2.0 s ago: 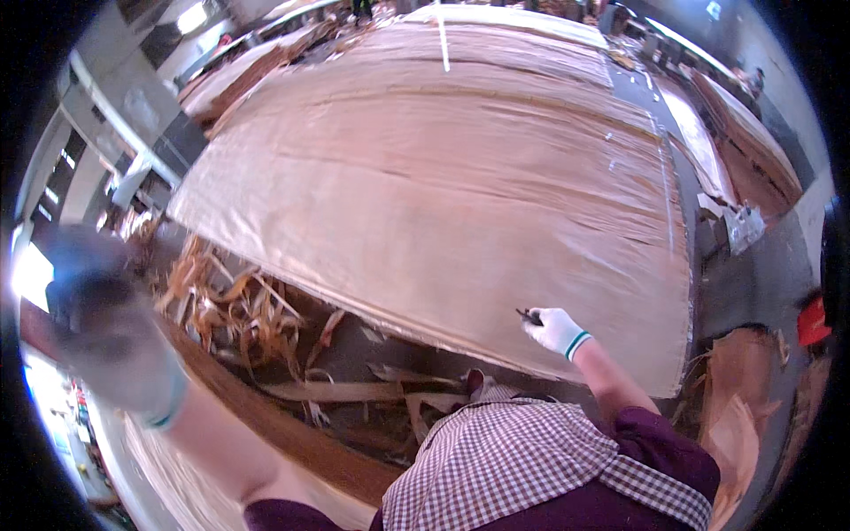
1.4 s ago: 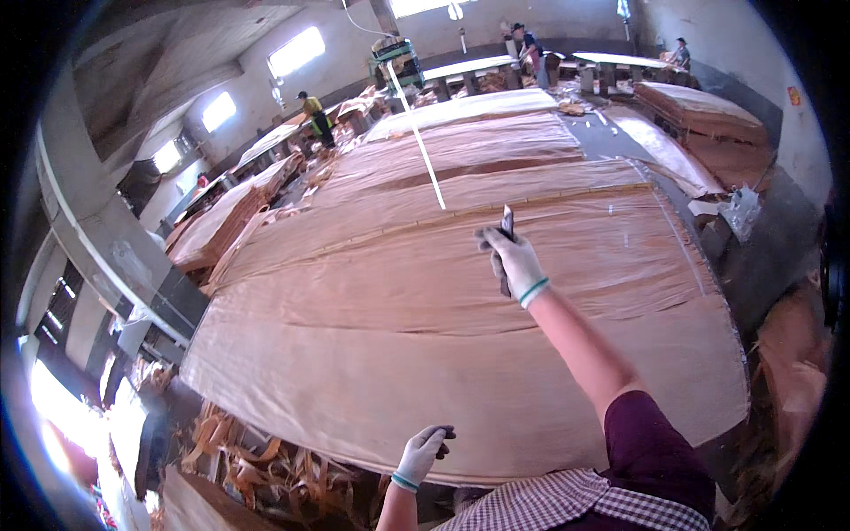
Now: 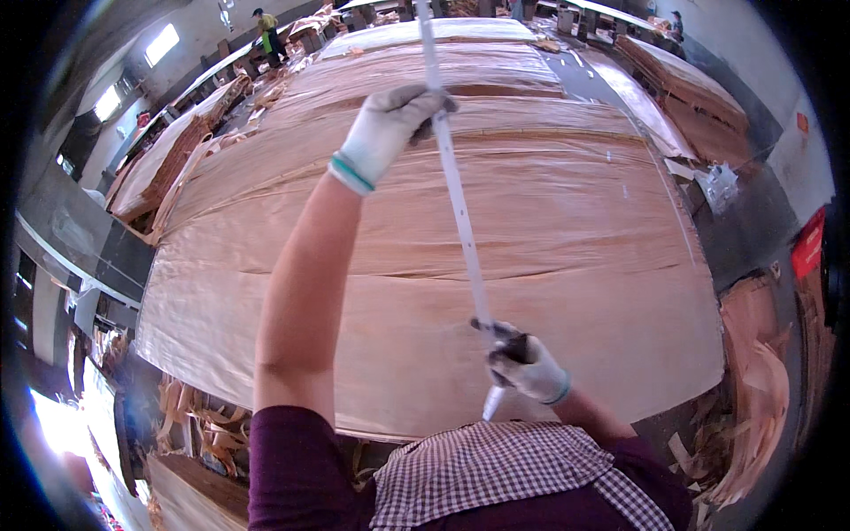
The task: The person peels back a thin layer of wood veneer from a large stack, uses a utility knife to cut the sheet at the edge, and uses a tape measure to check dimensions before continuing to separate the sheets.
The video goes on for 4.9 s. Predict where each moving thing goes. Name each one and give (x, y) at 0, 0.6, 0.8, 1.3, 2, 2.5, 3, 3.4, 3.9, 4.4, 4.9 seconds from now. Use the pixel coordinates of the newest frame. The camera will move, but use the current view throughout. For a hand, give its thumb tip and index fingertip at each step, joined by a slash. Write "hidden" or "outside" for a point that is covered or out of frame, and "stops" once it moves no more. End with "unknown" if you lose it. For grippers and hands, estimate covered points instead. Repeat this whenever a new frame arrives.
dark utility knife: (510, 350) (469, 378) (413, 419) (280, 430) (163, 376) (211, 405) (311, 473) (221, 421) (271, 357) (320, 363) (307, 427)
white perforated tape strip: (465, 239) (452, 315) (368, 382) (226, 425) (127, 370) (174, 343) (195, 365) (204, 370) (286, 325) (322, 346) (313, 392)
left hand: (431, 101)/(446, 111) (404, 347)/(458, 349) (325, 354)/(359, 341) (183, 409)/(183, 400) (103, 361)/(105, 352) (138, 288)/(145, 278) (153, 323)/(166, 318) (184, 334)/(195, 336) (295, 267)/(294, 258) (302, 279)/(304, 258) (270, 386)/(267, 366)
right hand: (493, 365)/(478, 328) (449, 388)/(439, 383) (391, 430)/(381, 421) (273, 441)/(279, 441) (159, 386)/(159, 383) (204, 405)/(208, 404) (295, 465)/(312, 460) (204, 420)/(208, 407) (263, 345)/(263, 350) (312, 358)/(315, 362) (304, 413)/(301, 411)

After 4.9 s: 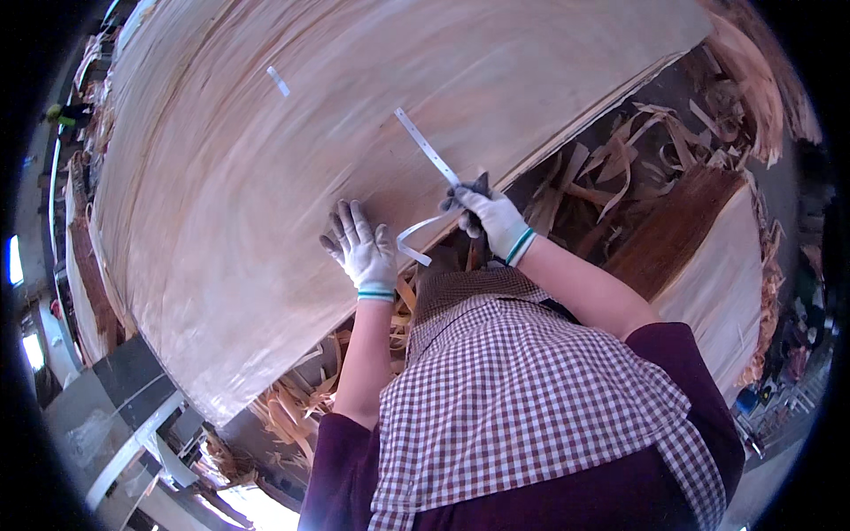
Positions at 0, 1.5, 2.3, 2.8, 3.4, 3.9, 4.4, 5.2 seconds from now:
dark utility knife: (479, 206) outside outside outside outside outside hidden outside
white perforated tape strip: (440, 165) outside outside outside outside hidden hidden outside
left hand: (377, 224)/(353, 203) outside outside outside outside unknown
right hand: (462, 191)/(452, 195) outside outside outside outside outside unknown

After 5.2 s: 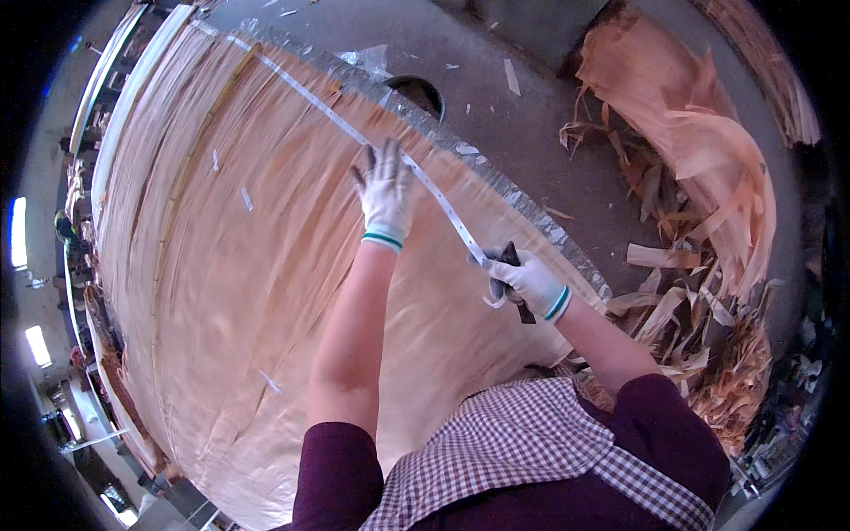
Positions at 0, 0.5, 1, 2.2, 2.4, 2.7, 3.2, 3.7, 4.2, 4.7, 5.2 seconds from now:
dark utility knife: (517, 279) (547, 213) (413, 315) (397, 434) (380, 490) (347, 523) outside (250, 520) (215, 496) (235, 491) (235, 493)
white perforated tape strip: (454, 222) (479, 209) (357, 290) (338, 411) (349, 486) (333, 526) (305, 527) (244, 518) (202, 493) (221, 480) (221, 478)
left hand: (409, 169)/(391, 143) (416, 172)/(400, 151) (328, 285)/(305, 268) (334, 423)/(348, 397) (334, 498)/(337, 481) outside/(315, 525) (297, 524)/(294, 521) (264, 508)/(260, 504) (227, 478)/(218, 472) (213, 471)/(204, 466) (213, 470)/(204, 464)
right hand: (489, 264)/(477, 267) (515, 224)/(502, 218) (380, 308)/(368, 301) (369, 434)/(356, 413) (368, 496)/(362, 483) (349, 528)/(352, 524) outside (243, 521)/(245, 517) (206, 494)/(205, 492) (226, 487)/(226, 487) (227, 487)/(228, 487)

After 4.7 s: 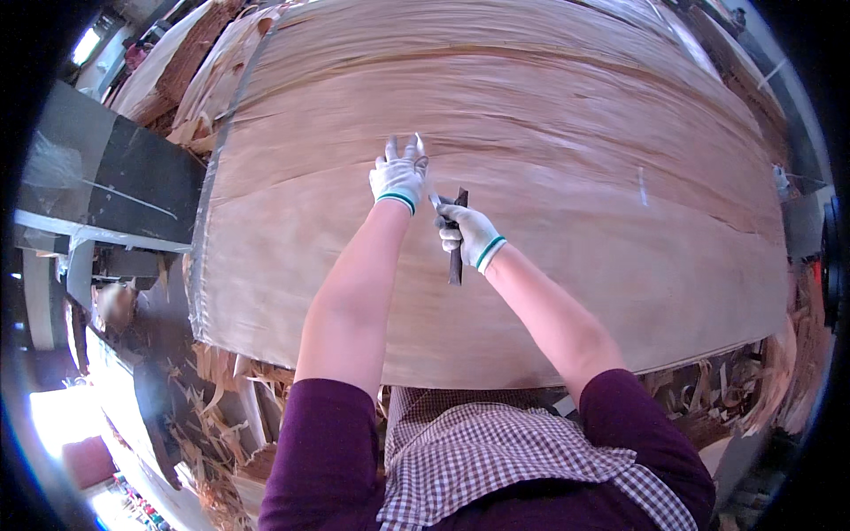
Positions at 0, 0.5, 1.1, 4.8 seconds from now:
dark utility knife: (458, 236) (487, 238) (487, 161) hidden
white perforated tape strip: (430, 189) (443, 185) (442, 173) (442, 173)
left hand: (422, 161)/(411, 137) (434, 160)/(424, 136) (397, 178)/(401, 161) unknown
right hand: (442, 208)/(441, 209) (474, 208)/(471, 213) (451, 141)/(459, 149) unknown

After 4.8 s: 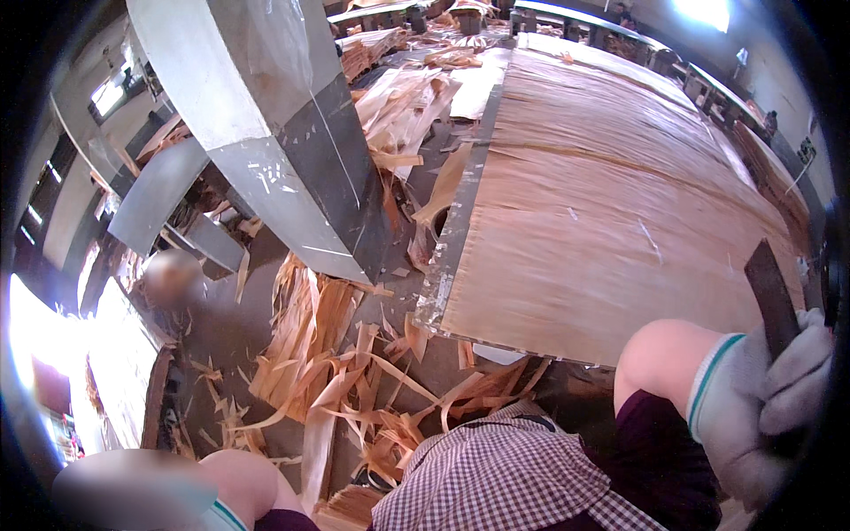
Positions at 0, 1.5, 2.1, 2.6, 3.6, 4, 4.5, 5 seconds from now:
dark utility knife: (776, 319) (350, 167) (368, 232) (376, 203) (451, 254) (386, 339) (409, 303) (441, 252)
white perforated tape strip: (335, 149) (359, 142) (343, 189) (393, 169) (459, 187) (443, 277) (388, 440) (417, 267)
left hand: (248, 447)/(203, 411) (372, 205)/(384, 202) (312, 153)/(324, 157) (343, 170)/(355, 193) (432, 214)/(454, 198) (435, 258)/(455, 250) (434, 245)/(447, 225) (414, 249)/(421, 249)

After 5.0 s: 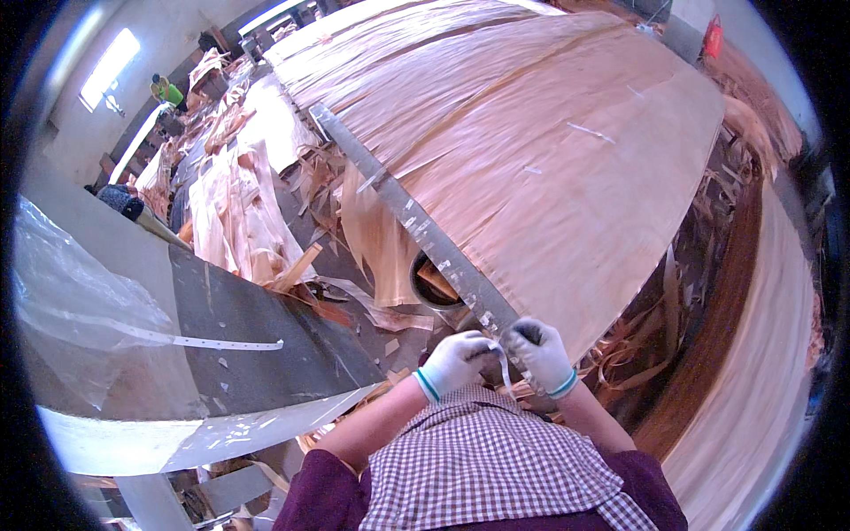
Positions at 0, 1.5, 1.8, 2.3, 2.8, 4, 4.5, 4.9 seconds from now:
dark utility knife: (527, 335) (467, 214) (408, 174) (417, 174) (418, 175) (405, 149) (407, 164) (409, 161)
white perforated tape strip: (503, 364) (431, 169) (381, 168) (365, 142) (367, 135) stops
left hand: (491, 357)/(496, 349) (390, 163)/(444, 184) (366, 149)/(378, 150) (332, 114)/(335, 114) (336, 100)/(333, 100) (347, 121)/(348, 118) stops
right hand: (508, 337)/(504, 337) (446, 197)/(439, 193) (389, 172)/(387, 175) (403, 170)/(405, 174) (406, 174)/(408, 178) (402, 137)/(403, 140) (403, 149)/(405, 153) (405, 146)/(406, 149)

